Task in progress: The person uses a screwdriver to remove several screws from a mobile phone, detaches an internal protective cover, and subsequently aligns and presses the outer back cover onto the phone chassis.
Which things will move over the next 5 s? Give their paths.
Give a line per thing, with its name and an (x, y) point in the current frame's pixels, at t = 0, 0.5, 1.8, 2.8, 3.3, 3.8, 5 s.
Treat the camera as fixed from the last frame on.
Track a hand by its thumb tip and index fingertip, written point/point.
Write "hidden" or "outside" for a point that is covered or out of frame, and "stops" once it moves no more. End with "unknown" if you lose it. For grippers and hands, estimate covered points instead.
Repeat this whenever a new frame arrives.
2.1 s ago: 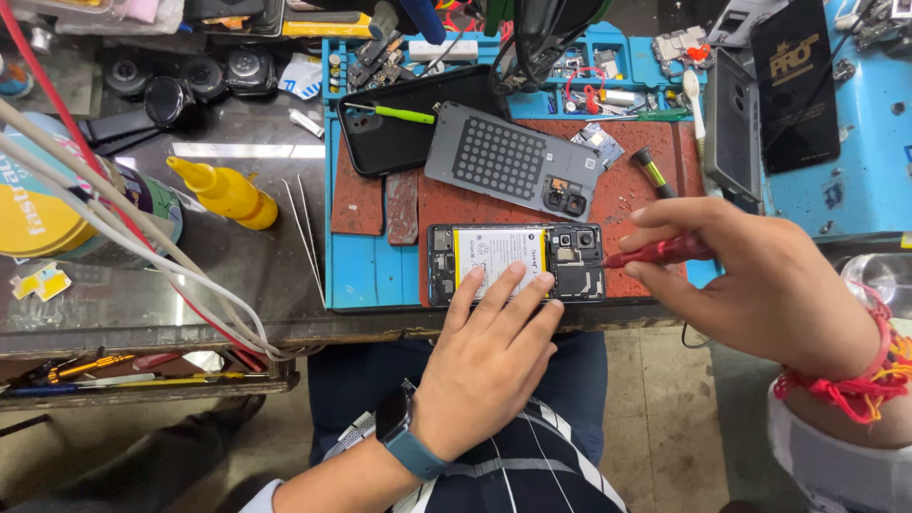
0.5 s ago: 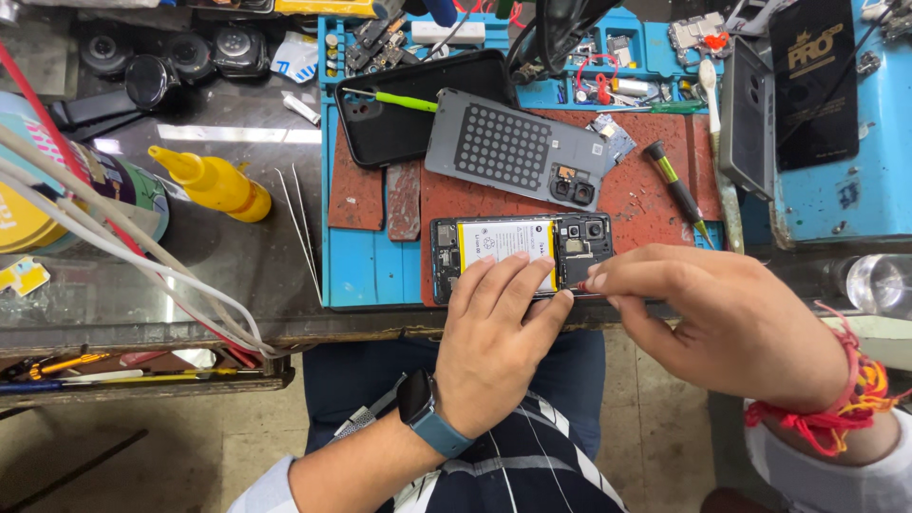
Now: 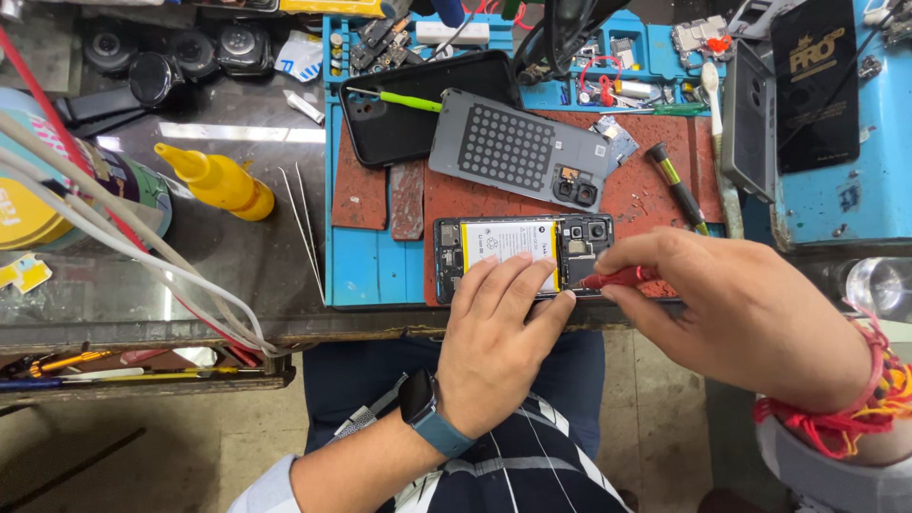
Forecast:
red precision screwdriver: (630, 275) (634, 269) (680, 243) (673, 284) (666, 289) (673, 284) (688, 285)
right hand: (613, 304)/(623, 260) (624, 295)/(623, 269) (641, 263)/(660, 223) (642, 306)/(654, 269) (630, 309)/(651, 284) (642, 308)/(654, 277) (653, 306)/(670, 280)

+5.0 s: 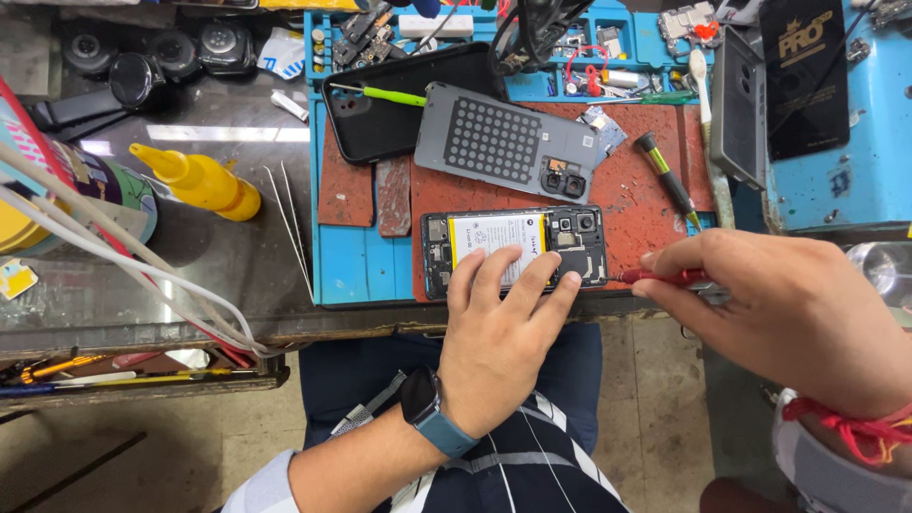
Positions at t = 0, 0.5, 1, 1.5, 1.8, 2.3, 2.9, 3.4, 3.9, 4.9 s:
red precision screwdriver: (681, 275) (676, 248) (662, 246) (677, 231) (682, 224) (680, 228) (711, 185) (706, 182) (684, 264) (664, 303)
left hand: (549, 318)/(570, 277) (551, 317)/(570, 276) (548, 319)/(570, 277) (548, 318)/(568, 276) (546, 321)/(567, 279) (545, 321)/(569, 278) (544, 319)/(571, 277) (542, 322)/(571, 279) (569, 310)/(559, 264) (564, 314)/(559, 312)
right hand: (647, 297)/(663, 270) (639, 269)/(652, 239) (654, 270)/(639, 243) (646, 254)/(656, 219) (657, 241)/(672, 210) (649, 251)/(654, 221) (689, 197)/(724, 159) (679, 188)/(704, 151) (676, 285)/(701, 243) (661, 325)/(684, 290)

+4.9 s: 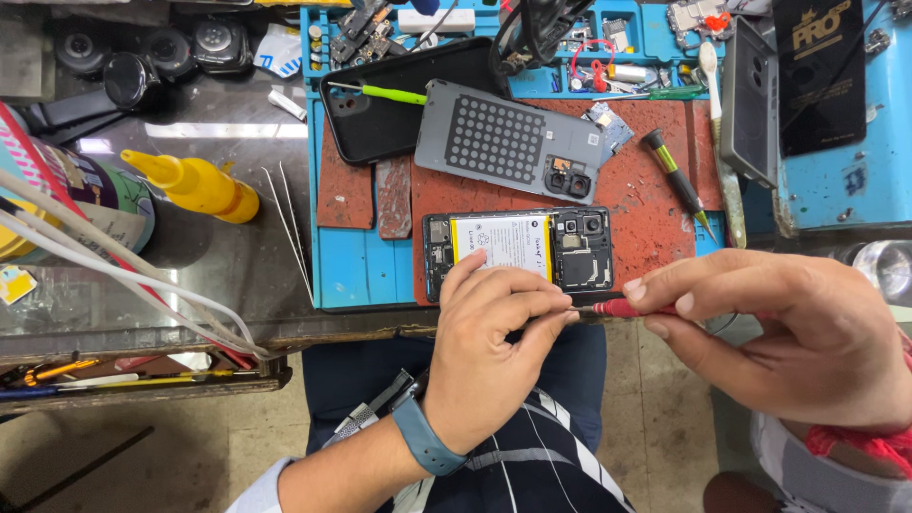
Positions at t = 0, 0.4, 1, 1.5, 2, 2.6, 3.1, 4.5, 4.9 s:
red precision screwdriver: (670, 306) (665, 304) (696, 247) (694, 232) (692, 226) (682, 220) (682, 225) (686, 226) (759, 191)
left hand: (566, 316)/(562, 314) (564, 313)/(561, 312) (570, 319)/(568, 287) stops
right hand: (667, 328)/(691, 294) (660, 322)/(681, 299) (687, 264)/(706, 228) (669, 248)/(686, 216) (659, 245)/(680, 216) (664, 257)/(663, 194) (656, 253)/(656, 203) (649, 250)/(666, 198) (730, 201)/(834, 88)

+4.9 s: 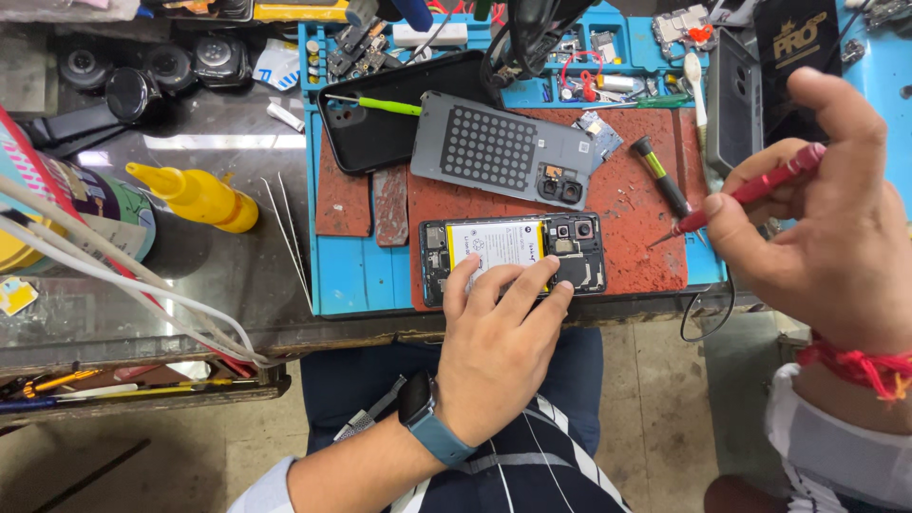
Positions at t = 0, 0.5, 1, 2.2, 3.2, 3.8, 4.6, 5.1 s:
red precision screwdriver: (744, 194) (714, 184) (685, 167) (722, 221) (694, 225) (549, 238) (524, 245) (520, 247)
opened phone with exposed battery: (513, 258) (513, 259) (515, 260) (513, 249) (511, 249) (497, 248) (490, 249) (488, 250)
left hand: (554, 321)/(566, 288) (558, 335)/(565, 293) (558, 346)/(564, 309) (427, 260)/(422, 239) (420, 272)/(406, 231) (422, 273)/(412, 248) (422, 275)/(417, 257) (422, 275)/(417, 257)
right hand: (717, 204)/(811, 95) (699, 207)/(769, 101) (652, 188)/(683, 158) (709, 213)/(722, 206) (669, 221)/(703, 205) (536, 244)/(556, 212) (502, 257)/(516, 217) (500, 260)/(511, 218)

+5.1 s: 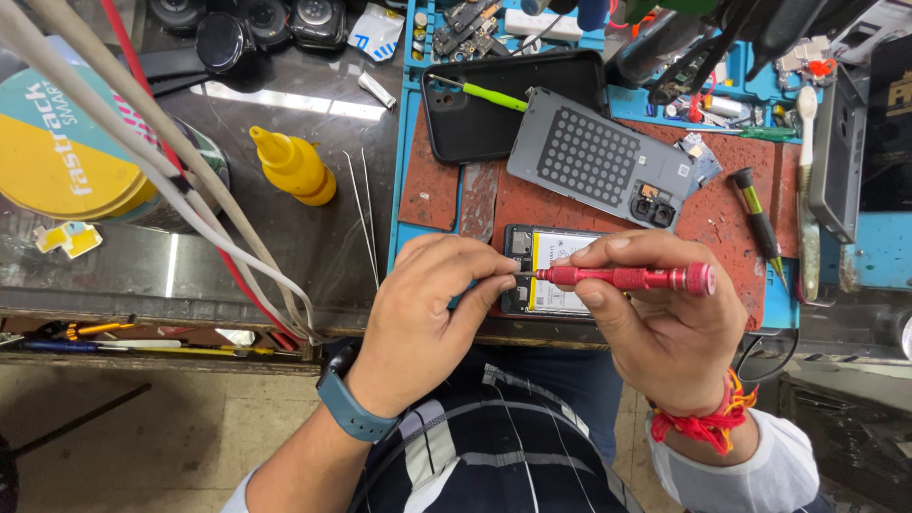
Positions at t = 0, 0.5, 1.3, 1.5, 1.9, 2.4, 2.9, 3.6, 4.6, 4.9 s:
red precision screwdriver: (621, 278) (615, 275) (628, 269) (634, 269) (636, 272) (633, 282) (632, 282) (610, 274) (599, 291) (575, 278)
left hand: (507, 287)/(504, 268) (475, 286)/(503, 230) (500, 298)/(512, 251) (515, 304)/(510, 267) (515, 306)/(510, 292) (513, 303)/(510, 287) (515, 303)/(511, 275) (513, 304)/(513, 238) stops
right hand: (592, 287)/(619, 246) (583, 284)/(611, 241) (600, 273)/(629, 243) (608, 274)/(637, 244) (609, 276)/(635, 246) (602, 286)/(630, 254) (595, 288)/(626, 253) (576, 287)/(603, 251) (570, 305)/(574, 280) (542, 293)/(577, 268)

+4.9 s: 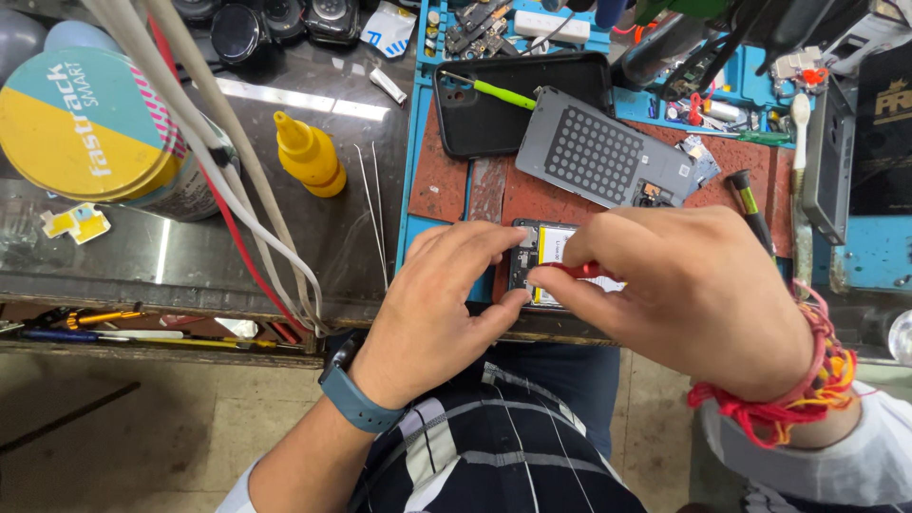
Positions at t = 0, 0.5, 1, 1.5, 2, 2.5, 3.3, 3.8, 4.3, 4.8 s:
red precision screwdriver: (581, 271) (580, 266) (576, 265) (579, 257) (814, 239) (778, 268) (762, 285) (792, 308) (793, 317) (784, 314)
left hand: (522, 300)/(523, 232) (519, 298)/(518, 228) (519, 300)/(514, 221) (520, 300)/(522, 238) (522, 311)/(526, 287) (539, 319)/(532, 277) (552, 320)/(551, 260) (552, 325)/(557, 280) (619, 349)/(643, 298) (638, 330)/(654, 279)
right hand: (550, 285)/(583, 261) (547, 288)/(572, 256) (549, 294)/(560, 257) (546, 285)/(551, 231) (791, 242)/(888, 192) (797, 269)/(855, 233) (786, 281)/(820, 243) (840, 310)/(796, 308) (850, 309)/(796, 309) (842, 301)/(792, 303)

